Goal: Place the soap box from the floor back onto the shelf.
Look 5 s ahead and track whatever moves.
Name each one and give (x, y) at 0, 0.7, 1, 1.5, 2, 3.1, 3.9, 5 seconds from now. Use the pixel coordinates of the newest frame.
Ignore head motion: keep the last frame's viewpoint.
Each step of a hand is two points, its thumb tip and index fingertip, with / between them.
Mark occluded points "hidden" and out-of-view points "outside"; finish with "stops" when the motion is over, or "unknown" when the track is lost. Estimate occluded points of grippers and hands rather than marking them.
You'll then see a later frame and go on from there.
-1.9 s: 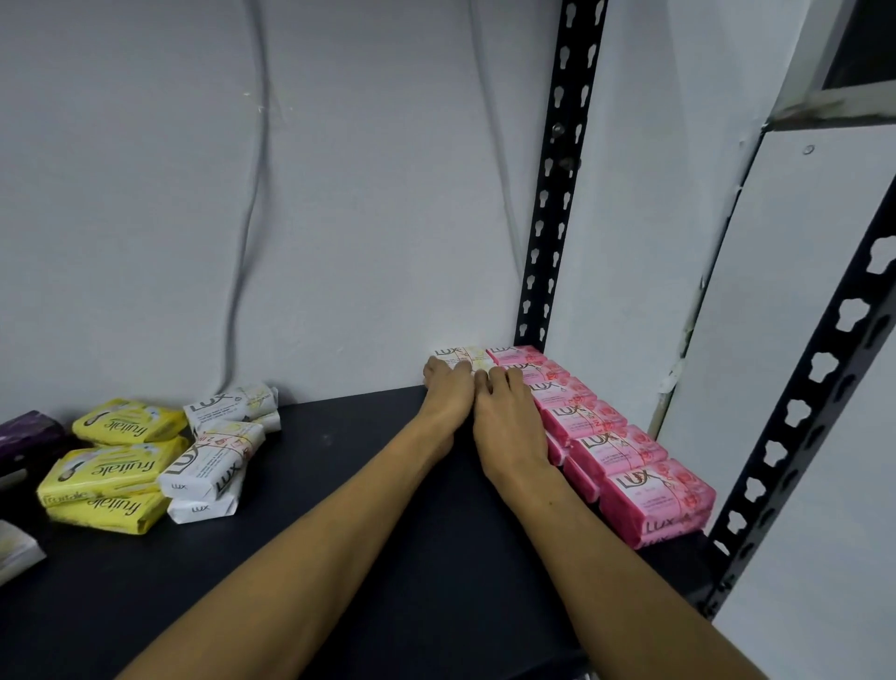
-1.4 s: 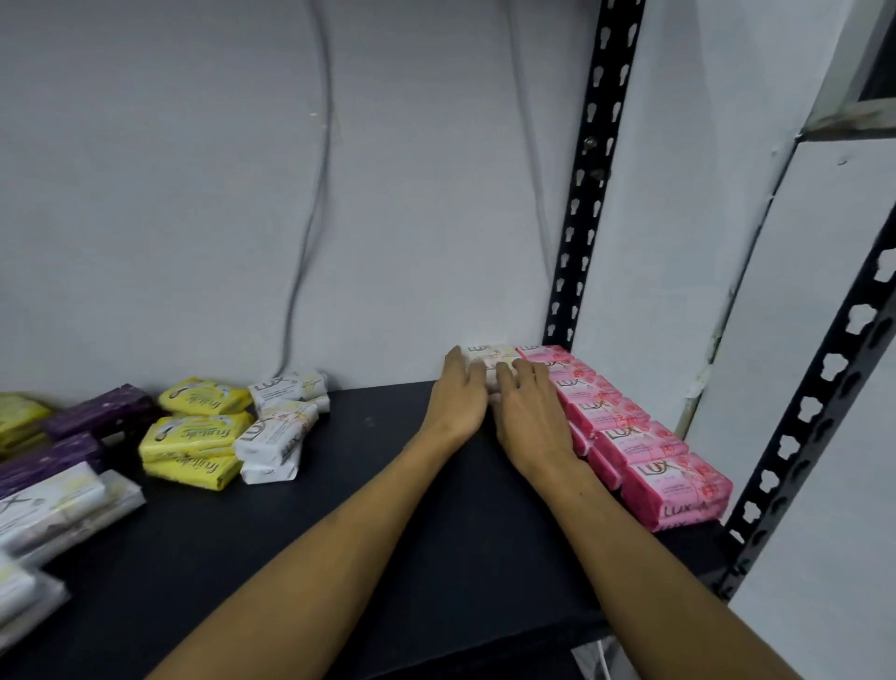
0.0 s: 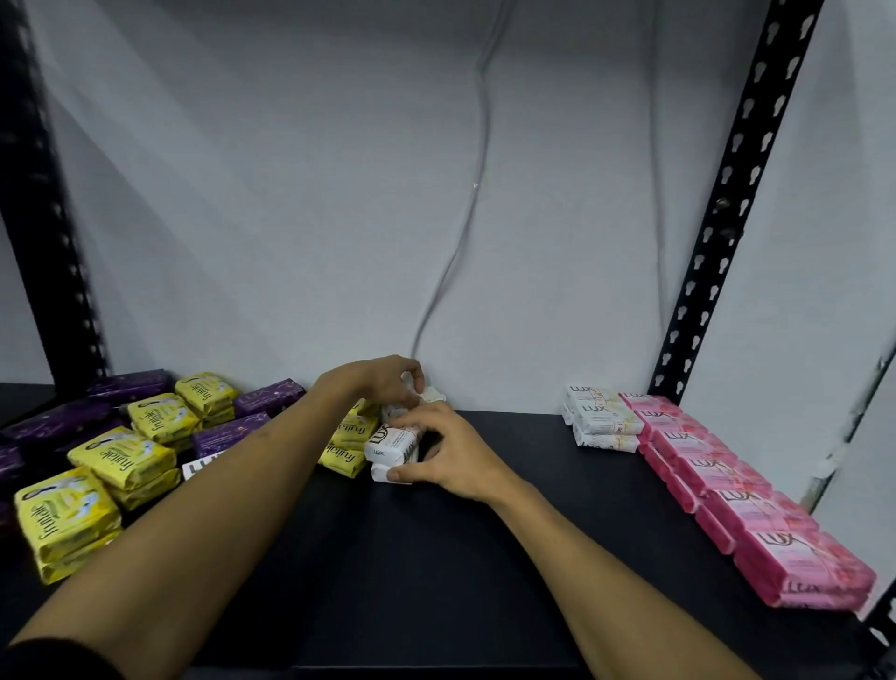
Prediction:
white Lux soap stack: (393, 451) (593, 447) (613, 449) (611, 438) (619, 434) stops
white Lux soap stack: (417, 400) (496, 442) (533, 469) (582, 489) (592, 491) (631, 470) (640, 468) (640, 465)
left hand: (421, 405)/(418, 393) (502, 461)/(498, 422) (538, 488)/(535, 449) (592, 511)/(588, 465) (556, 438)/(551, 445) (598, 405)/(597, 411) (606, 407)/(589, 399) (204, 445)/(211, 431)
right hand: (388, 474)/(388, 422) (572, 463)/(600, 434) (590, 459)/(624, 434) (619, 464)/(618, 428) (603, 513)/(605, 461) (646, 516)/(626, 464) (638, 504)/(643, 454) (217, 571)/(198, 486)

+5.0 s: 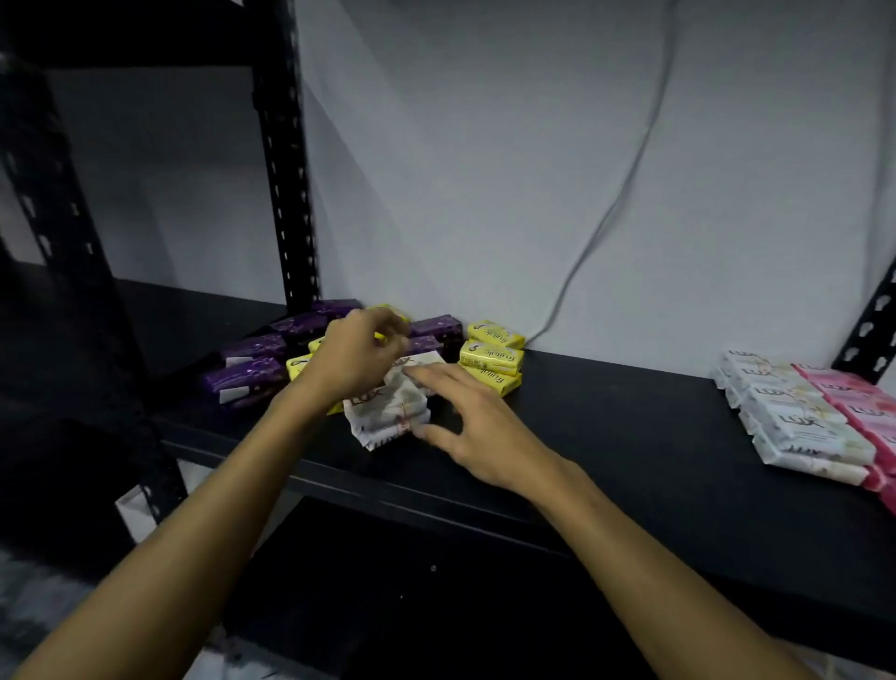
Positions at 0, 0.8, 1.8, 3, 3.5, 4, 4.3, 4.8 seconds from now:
white Lux soap stack: (386, 412) (412, 431) (814, 475) (846, 464) stops
white Lux soap stack: (420, 367) (435, 382) (695, 481) (870, 523) outside outside outside outside
left hand: (404, 342)/(407, 334) (432, 379)/(422, 373) (684, 465)/(686, 454) (823, 440)/(814, 426) (844, 417)/(800, 403) (867, 433)/(817, 400) (853, 424)/(797, 399) (783, 392)/(767, 383)
right hand: (415, 427)/(405, 366) (418, 450)/(404, 408) (855, 538)/(843, 484) outside/(884, 534) outside outside outside outside

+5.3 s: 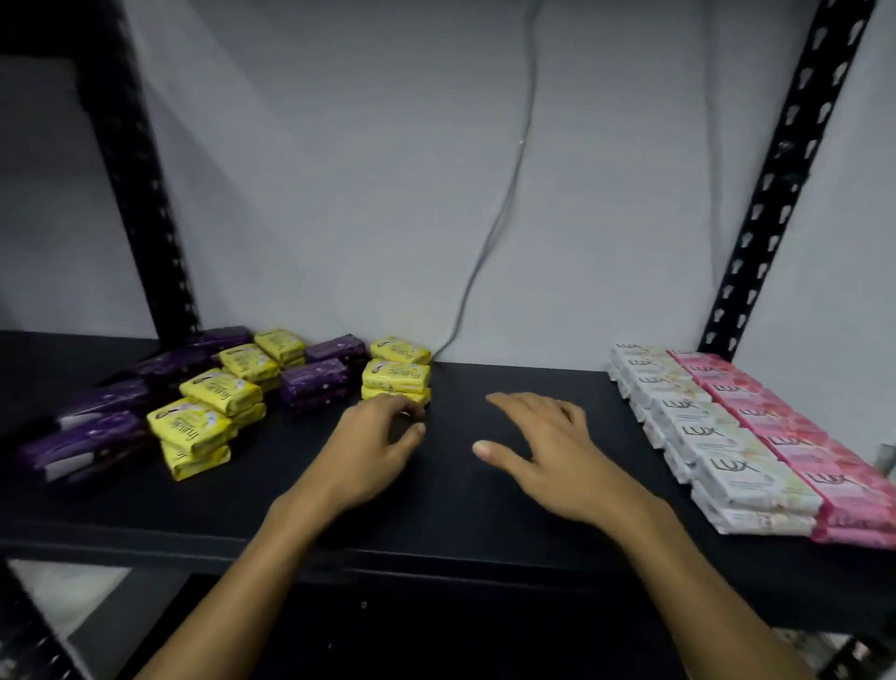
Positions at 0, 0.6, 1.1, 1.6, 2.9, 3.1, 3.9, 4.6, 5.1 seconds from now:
yellow soap stack: (396, 383) (395, 383) (410, 388) (500, 387) (539, 386) (552, 379) (568, 366) (578, 358) (581, 357)
purple Lux soap stack: (315, 383) (326, 376) (326, 380) (361, 392) (465, 392) (468, 387) (522, 366) (539, 358) (535, 354)
left hand: (422, 427)/(425, 417) (345, 387)/(316, 359) (342, 391)/(315, 367) (379, 408)/(360, 375) (463, 413)/(454, 375) (465, 405)/(457, 369) (515, 380)/(529, 345) (526, 370)/(536, 343) (535, 372)/(524, 337)
right hand: (480, 440)/(486, 390) (400, 406)/(400, 374) (415, 406)/(417, 376) (503, 401)/(511, 377) (530, 407)/(523, 363) (530, 386)/(554, 356) (573, 367)/(555, 351) (576, 369)/(575, 349) (569, 373)/(585, 344)

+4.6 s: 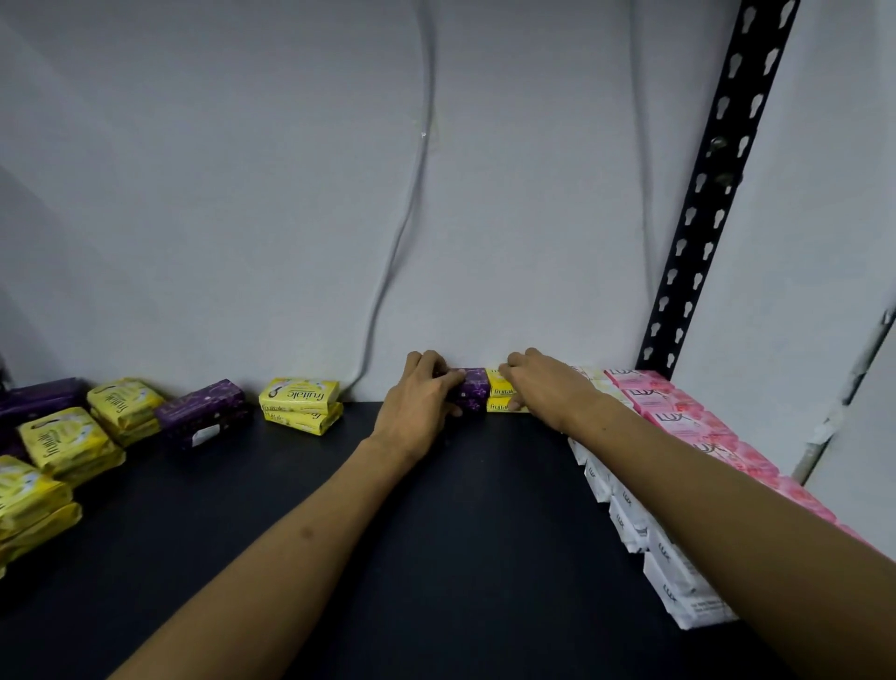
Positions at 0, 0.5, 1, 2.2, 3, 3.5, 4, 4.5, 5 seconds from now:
yellow soap stack: (301, 404) (301, 404) (301, 404) (364, 433) (464, 452) (478, 454) (466, 462) (503, 433) (506, 438)
purple Lux soap stack: (203, 414) (203, 414) (205, 410) (217, 409) (340, 504) (322, 483) (335, 480) (406, 456) (435, 442)
left hand: (452, 407)/(462, 373) (460, 414)/(445, 371) (263, 433)/(233, 395) (213, 432)/(199, 403) (332, 552)/(332, 472) (340, 518)/(306, 447) (349, 515)/(337, 458) (413, 488)/(403, 439) (431, 463)/(429, 418)
right hand: (509, 401)/(507, 376) (500, 409)/(517, 372) (334, 417)/(344, 377) (369, 464)/(372, 426) (468, 481)/(478, 441) (451, 486)/(487, 427) (471, 509)/(446, 416) (474, 451)/(511, 400) (521, 449)/(514, 423)

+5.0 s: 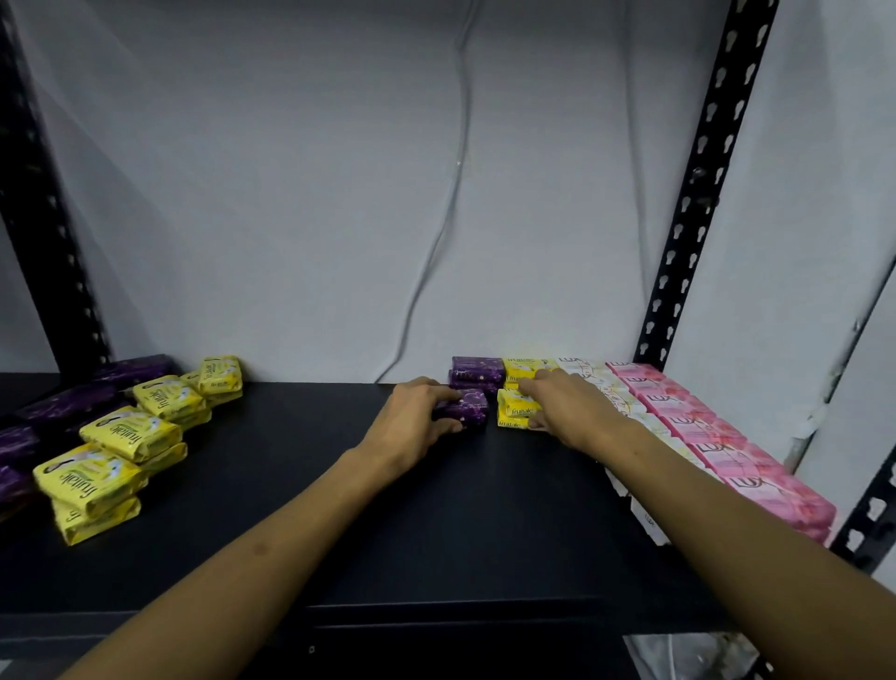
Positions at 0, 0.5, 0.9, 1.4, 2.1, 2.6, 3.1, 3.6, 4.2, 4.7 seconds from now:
yellow soap stack: (521, 408) (528, 394) (529, 393) (535, 392) (541, 387) stops
purple Lux soap stack: (463, 408) (486, 391) (493, 391) (487, 391) stops
yellow soap stack: (91, 491) (91, 491) (91, 491) (91, 491) (91, 491) (122, 495) (419, 459) (481, 446) (494, 447) (531, 425)
yellow soap stack: (134, 439) (134, 439) (134, 439) (134, 439) (134, 439) (154, 439) (315, 439) (397, 451) (414, 450) (471, 462)
left hand: (459, 426)/(458, 391) (472, 403)/(479, 374) (478, 396)/(488, 373) (486, 397)/(472, 357) (122, 397)/(107, 394) (148, 428)/(119, 436) (307, 418)/(293, 415) (407, 395)/(375, 405) (423, 479)/(414, 415) (472, 494)/(476, 405)
right hand: (533, 419)/(528, 399) (541, 398)/(531, 360) (546, 397)/(531, 361) (528, 413)/(528, 367) (57, 483)/(141, 446) (118, 528)/(123, 490) (413, 488)/(431, 463) (488, 487)/(496, 413) (486, 478)/(489, 427) (528, 449)/(541, 404)

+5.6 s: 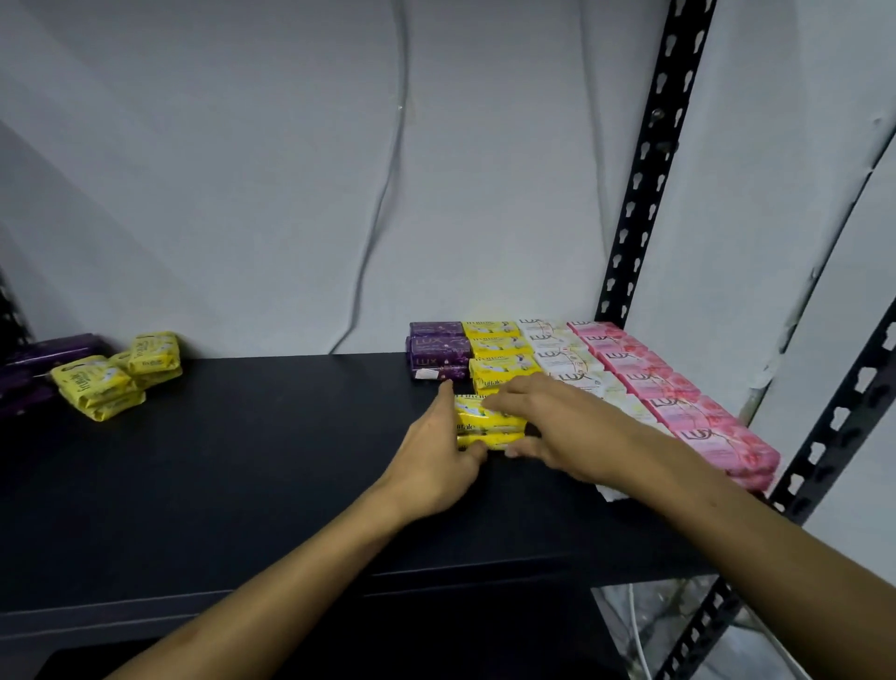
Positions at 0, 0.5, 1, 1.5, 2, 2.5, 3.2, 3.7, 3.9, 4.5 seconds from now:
yellow soap stack: (489, 422) (508, 408) (514, 404) (512, 401) (532, 399) stops
yellow soap stack: (98, 386) (98, 386) (98, 386) (98, 386) (98, 386) (98, 376) (106, 385) (255, 413) (260, 413) (271, 409)
yellow soap stack: (153, 358) (153, 358) (153, 358) (153, 358) (153, 358) (153, 358) (144, 363) (295, 406) (302, 410) (308, 410)
left hand: (483, 446)/(455, 378) (474, 363)/(503, 374) (479, 346)/(491, 352) (471, 349)/(510, 357) (165, 380)/(184, 378) (96, 366)/(54, 380) (101, 372)/(75, 356) (247, 411)/(235, 388) (261, 398)/(237, 375) (281, 428)/(254, 376)
right hand: (504, 448)/(480, 401) (525, 416)/(531, 397) (533, 416)/(524, 393) (521, 421)/(519, 382) (228, 446)/(237, 399) (163, 346)/(184, 338) (137, 353)/(149, 351) (286, 384)/(304, 389) (296, 392)/(320, 353) (284, 444)/(306, 393)

